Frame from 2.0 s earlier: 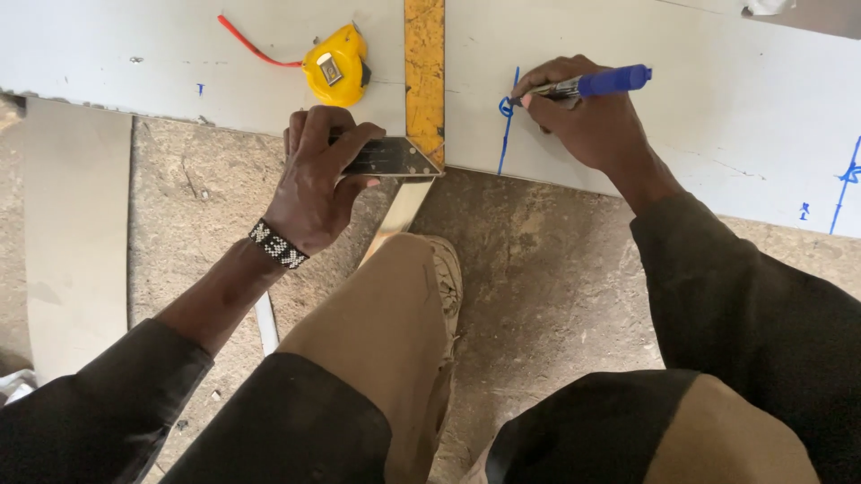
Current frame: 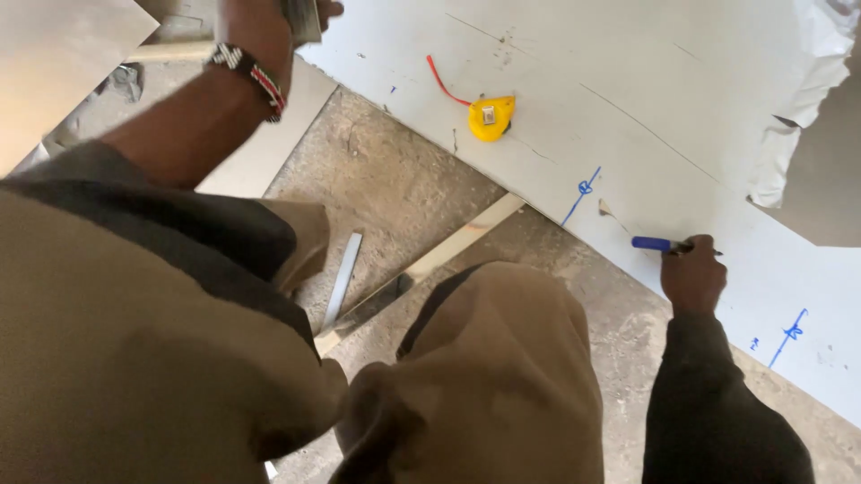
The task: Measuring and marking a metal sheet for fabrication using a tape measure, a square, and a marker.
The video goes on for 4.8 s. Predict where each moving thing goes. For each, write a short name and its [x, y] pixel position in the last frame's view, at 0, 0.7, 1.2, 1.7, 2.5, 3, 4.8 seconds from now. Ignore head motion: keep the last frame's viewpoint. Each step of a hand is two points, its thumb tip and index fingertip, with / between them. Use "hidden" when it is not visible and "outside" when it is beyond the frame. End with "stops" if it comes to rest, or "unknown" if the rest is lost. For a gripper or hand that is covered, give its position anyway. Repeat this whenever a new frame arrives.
blue-capped marker: [671, 246] [465, 88] [339, 9] outside [379, 25] [454, 20] [640, 211]
yellow try square with dark handle: hidden [295, 32] [291, 109] [302, 105] stops
yellow tape measure with red strap: [491, 117] [475, 100] [348, 46] [369, 13] [365, 47] [431, 55] [634, 199]
right hand: [671, 251]/[686, 246] [453, 93]/[474, 71] [324, 16]/outside outside [358, 29]/[379, 12] [418, 25]/[453, 2] [623, 203]/[650, 195]

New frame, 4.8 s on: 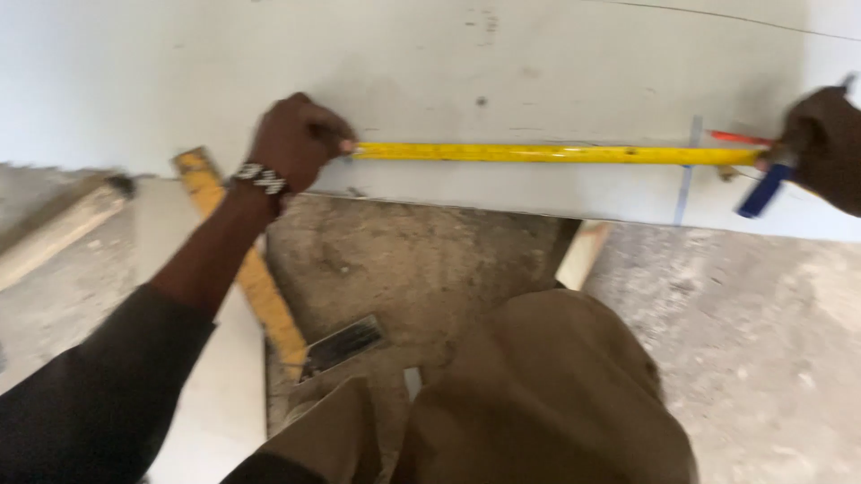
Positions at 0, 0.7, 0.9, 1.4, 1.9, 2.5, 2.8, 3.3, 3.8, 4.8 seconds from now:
blue-capped marker: [783, 161] [753, 174] [735, 165] [596, 168] [363, 152] [360, 136] [352, 111] [405, 21] [386, 47] [372, 113]
yellow try square with dark handle: [262, 289] [262, 289] [262, 289] [236, 274] [284, 166] [275, 127] [296, 116] [292, 112] [295, 113] [282, 109]
yellow tape measure with red strap: [787, 159] [751, 171] [746, 180] [640, 137] hidden hidden hidden hidden hidden hidden
left hand: [345, 145]/[344, 137] [342, 141]/[339, 142] [363, 134]/[358, 118] [271, 290]/[220, 251] [354, 297]/[332, 247] [222, 242]/[223, 216] [275, 225]/[241, 183] [261, 215]/[271, 184] [262, 215]/[274, 183] [250, 223]/[265, 184]
right hand: [750, 159]/[787, 129] [744, 168]/[736, 162] [721, 161]/[703, 133] [561, 155]/[576, 135] [339, 157]/[350, 131] [333, 129]/[349, 111] [321, 106]/[336, 85] [342, 35]/[342, 71] [339, 64]/[344, 68] [322, 140]/[324, 130]

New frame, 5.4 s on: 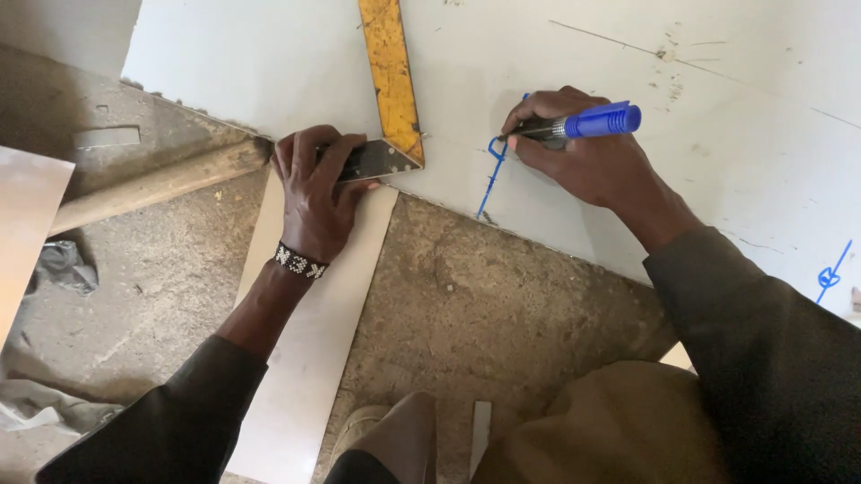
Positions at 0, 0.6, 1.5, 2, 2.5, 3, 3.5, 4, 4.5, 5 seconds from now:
blue-capped marker: [565, 126] outside outside outside outside outside outside outside outside outside
yellow try square with dark handle: [393, 83] [438, 7] outside outside outside outside outside outside outside outside
left hand: [377, 185]/[362, 139] [419, 120]/[396, 77] outside outside outside outside [386, 2]/outside outside outside outside
right hand: [509, 153]/[508, 144] outside outside outside outside outside outside outside outside outside

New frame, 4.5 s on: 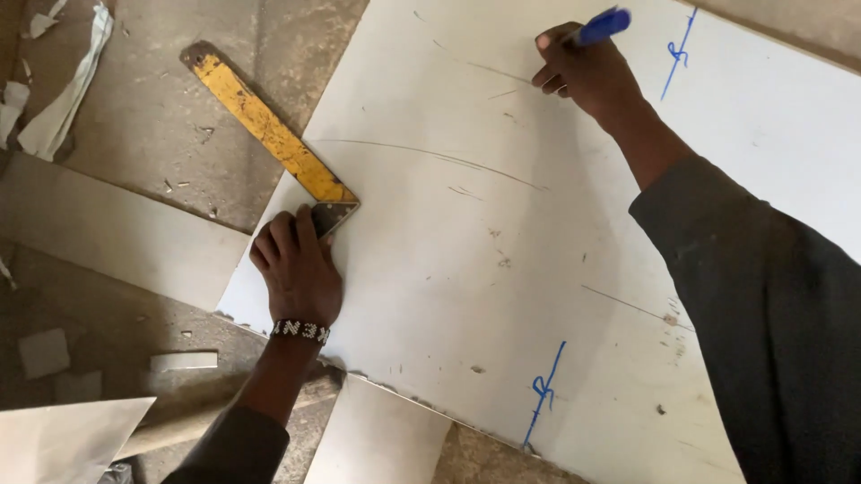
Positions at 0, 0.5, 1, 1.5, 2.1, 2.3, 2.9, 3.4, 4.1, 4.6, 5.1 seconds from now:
blue-capped marker: [584, 35] [560, 121] [579, 41] [571, 95] [519, 190] [543, 171] [576, 120] [599, 118] [605, 133] [606, 135] [595, 139]
yellow try square with dark handle: [285, 148] [286, 128] [282, 129] [281, 128] [284, 133] [285, 133] [289, 135] stops
left hand: [324, 243]/[302, 211] [327, 225]/[305, 193] [326, 225]/[304, 193] [328, 221]/[305, 194] [330, 223]/[306, 198] stops
right hand: [536, 47]/[537, 60] [512, 121]/[508, 133] [538, 38]/[533, 50] [521, 97]/[516, 99] [477, 196]/[476, 195] [499, 174]/[498, 173] [532, 123]/[529, 127] [555, 116]/[552, 119] [564, 137]/[555, 143] [565, 136]/[557, 143] [553, 139]/[546, 144]

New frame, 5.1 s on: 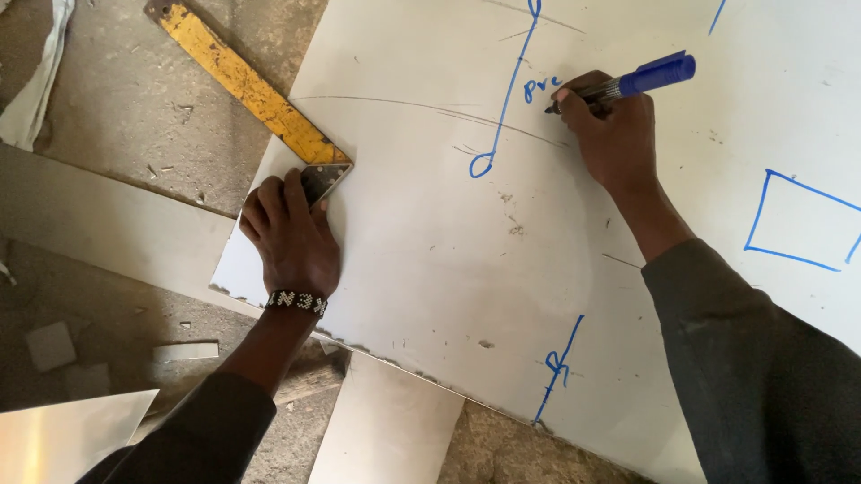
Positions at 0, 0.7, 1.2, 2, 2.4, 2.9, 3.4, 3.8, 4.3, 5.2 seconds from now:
blue-capped marker: [618, 87] [631, 85] [650, 84] [668, 79] [625, 82] [574, 86] [560, 95] [633, 162] outside outside
yellow try square with dark handle: [266, 104] [269, 105] [268, 105] [266, 104] [264, 104] [262, 105] [260, 105] [266, 104] [254, 121] outside
left hand: [319, 204]/[296, 173] [319, 205]/[296, 174] [318, 207]/[297, 176] [319, 206]/[298, 175] [318, 205]/[296, 176] [316, 207]/[293, 177] [316, 207]/[293, 177] [322, 206]/[295, 178] [307, 214]/[286, 198] outside
right hand: [565, 91]/[558, 97] [579, 90]/[573, 97] [598, 87]/[591, 96] [620, 77]/[615, 79] [563, 81]/[565, 80] [525, 97]/[522, 114] [516, 107]/[514, 123] [575, 156]/[569, 145] outside outside

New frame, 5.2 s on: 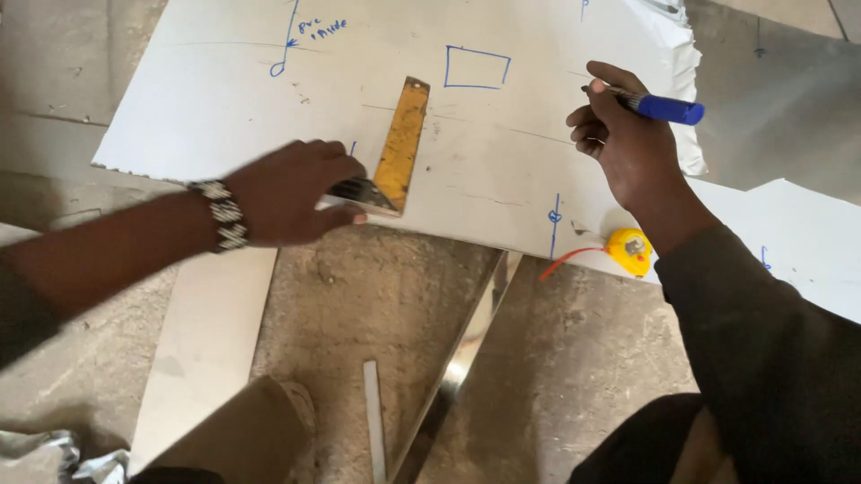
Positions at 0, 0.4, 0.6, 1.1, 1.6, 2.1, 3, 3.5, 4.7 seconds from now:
blue-capped marker: [638, 104] [736, 124] [699, 143] [645, 147] [542, 87] [486, 90] [505, 88] [513, 89] [542, 81]
yellow try square with dark handle: [398, 159] [455, 157] [483, 209] [443, 116] [366, 133] [337, 134] [340, 144] stops
left hand: [359, 217]/[358, 188] [417, 230]/[400, 186] [435, 245]/[415, 228] [400, 161]/[401, 148] [330, 188]/[334, 173] [296, 189]/[305, 173] [303, 198]/[309, 183] [303, 199]/[310, 186] [303, 205]/[309, 189]
right hand: [594, 84]/[585, 71] [703, 87]/[669, 89] [649, 131]/[654, 150] [605, 142]/[596, 142] [505, 96]/[505, 97] [464, 100]/[462, 106] [480, 97]/[477, 102] [490, 95]/[486, 99] [521, 88]/[516, 91]

